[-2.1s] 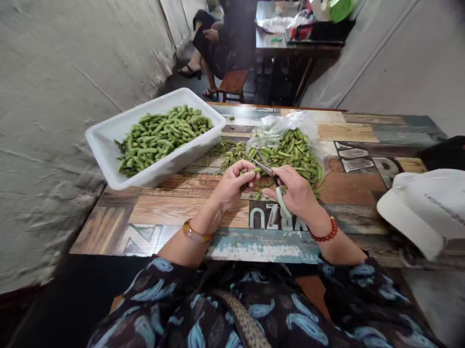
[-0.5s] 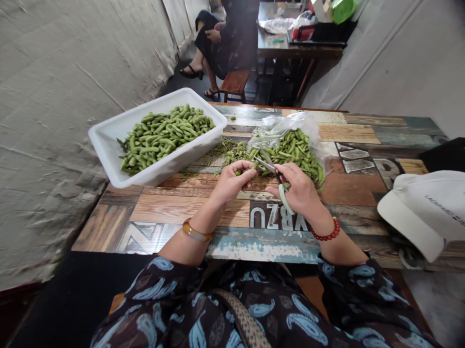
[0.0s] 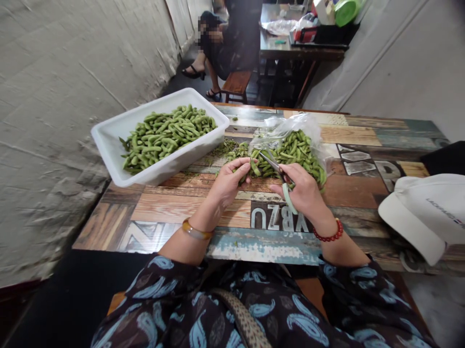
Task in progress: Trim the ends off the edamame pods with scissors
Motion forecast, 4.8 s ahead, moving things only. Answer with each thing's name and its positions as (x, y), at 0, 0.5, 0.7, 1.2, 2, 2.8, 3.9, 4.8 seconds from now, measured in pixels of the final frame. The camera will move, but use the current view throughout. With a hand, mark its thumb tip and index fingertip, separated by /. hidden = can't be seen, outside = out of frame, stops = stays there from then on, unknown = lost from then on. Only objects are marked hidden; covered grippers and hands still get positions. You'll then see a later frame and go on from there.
handful of green edamame pods: (243, 175) (256, 177) (257, 179) (248, 175) (248, 176) (242, 177) (244, 174) (250, 181)
left hand: (256, 164)/(255, 165) (261, 171)/(261, 175) (262, 173)/(262, 176) (264, 177)/(260, 177) (264, 179)/(265, 178) (254, 168)/(252, 164) (260, 173)/(253, 170) (262, 173)/(263, 173)
right hand: (271, 187)/(275, 168) (267, 194)/(267, 174) (267, 195)/(267, 175) (268, 192)/(267, 174) (268, 196)/(267, 178) (269, 188)/(271, 172) (267, 193)/(265, 174) (267, 192)/(268, 175)

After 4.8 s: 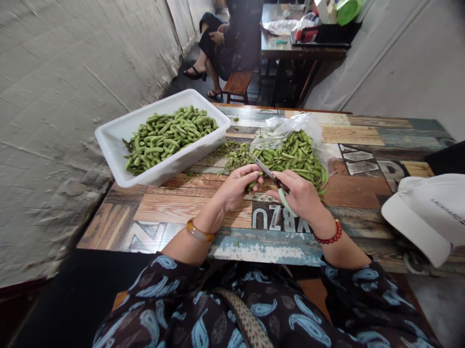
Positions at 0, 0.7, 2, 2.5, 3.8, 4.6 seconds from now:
scissors with pale green handles: (278, 183) (282, 179) (282, 179) (285, 175) (305, 166) (298, 169)
handful of green edamame pods: hidden hidden hidden hidden (273, 162) (260, 172)
left hand: (263, 174)/(264, 173) (261, 173)/(259, 167) (262, 173)/(261, 169) (223, 151)/(228, 143) (272, 170)/(276, 167) (260, 163)/(258, 167)
right hand: (268, 192)/(269, 175) (272, 188)/(274, 170) (270, 188)/(273, 171) (274, 182)/(277, 167) (292, 166)/(294, 153) (284, 173)/(286, 159)

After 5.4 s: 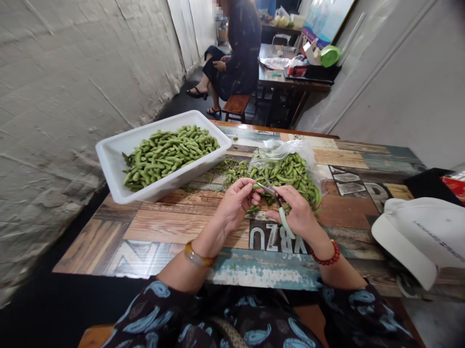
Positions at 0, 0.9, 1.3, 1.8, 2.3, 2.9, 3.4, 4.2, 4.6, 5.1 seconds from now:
handful of green edamame pods: (252, 192) (259, 198) (255, 196) (255, 197) (255, 199) (252, 193) (253, 198) (252, 197) (253, 199) (253, 203)
left hand: (257, 184)/(254, 184) (270, 194)/(271, 196) (268, 197)/(270, 199) (269, 198)/(269, 198) (267, 194)/(264, 194) (263, 194)/(259, 190) (266, 196)/(259, 194) (266, 196)/(258, 193) (265, 195)/(258, 194) (264, 201)/(260, 204)
right hand: (266, 213)/(270, 190) (267, 212)/(268, 192) (265, 217)/(266, 193) (266, 214)/(266, 194) (270, 207)/(272, 188) (266, 213)/(268, 190) (266, 215)/(266, 192) (267, 214)/(266, 192) (268, 213)/(266, 193) (273, 204)/(276, 184)

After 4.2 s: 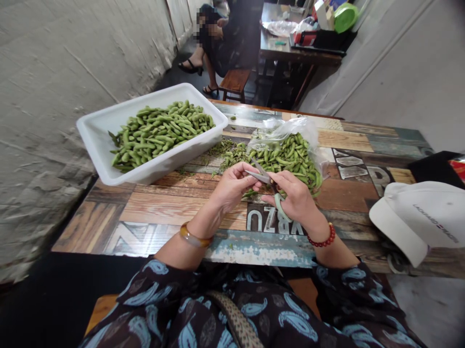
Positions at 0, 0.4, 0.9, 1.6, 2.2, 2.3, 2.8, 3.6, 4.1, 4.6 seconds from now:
scissors with pale green handles: (274, 187) (275, 186) (282, 181) (282, 180) (275, 186) (275, 186) (275, 187) (274, 183) (275, 184) (281, 182)
left hand: (263, 178)/(255, 176) (262, 177)/(254, 176) (261, 184)/(257, 187) (262, 173)/(255, 174) (269, 184)/(269, 181) (269, 184)/(269, 181) (269, 185)/(270, 184) (253, 167)/(245, 169) (259, 173)/(252, 175) (250, 166)/(246, 172)
right hand: (264, 197)/(263, 175) (265, 196)/(264, 175) (271, 187)/(274, 166) (269, 190)/(272, 168) (264, 197)/(264, 175) (264, 198)/(263, 175) (266, 196)/(263, 178) (262, 197)/(266, 173) (264, 196)/(265, 176) (267, 191)/(272, 171)

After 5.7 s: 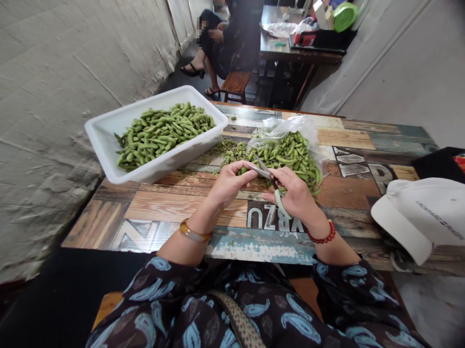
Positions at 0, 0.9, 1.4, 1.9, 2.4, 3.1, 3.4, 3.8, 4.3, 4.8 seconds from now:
left hand: (261, 173)/(256, 172) (263, 175)/(258, 175) (254, 168)/(247, 166) (259, 173)/(251, 172) (253, 169)/(247, 168) (247, 177)/(247, 176) (250, 173)/(249, 173) (256, 169)/(253, 166) (261, 177)/(262, 176) (260, 178)/(256, 179)

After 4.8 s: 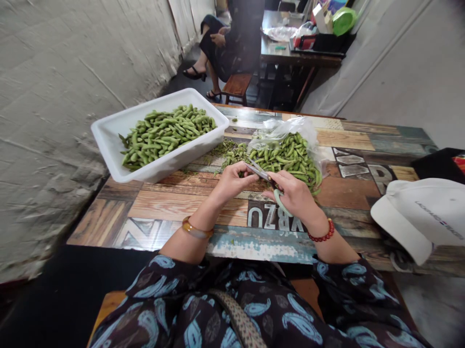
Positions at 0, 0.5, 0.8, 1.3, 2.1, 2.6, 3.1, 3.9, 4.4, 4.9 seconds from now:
scissors with pale green handles: (272, 183) (276, 177) (272, 180) (272, 180) (273, 181) (274, 181) (280, 178) (293, 172) (291, 173) (280, 177)
handful of green edamame pods: (245, 174) (239, 174) (240, 173) (249, 180) (251, 181) (251, 181) (248, 179) hidden hidden hidden
handful of green edamame pods: hidden hidden hidden hidden hidden hidden hidden (259, 172) (258, 173) (249, 171)
left hand: (261, 177)/(257, 178) (252, 166)/(252, 162) (255, 169)/(253, 167) (260, 171)/(258, 173) (263, 171)/(263, 178) (262, 171)/(262, 179) (258, 168)/(261, 169) (257, 176)/(263, 172) (264, 169)/(262, 171) (264, 171)/(259, 171)
right hand: (264, 192)/(263, 175) (266, 188)/(269, 170) (263, 193)/(264, 171) (263, 192)/(264, 171) (263, 194)/(264, 172) (263, 194)/(264, 173) (267, 187)/(270, 169) (279, 175)/(282, 158) (276, 177)/(280, 161) (266, 189)/(269, 169)

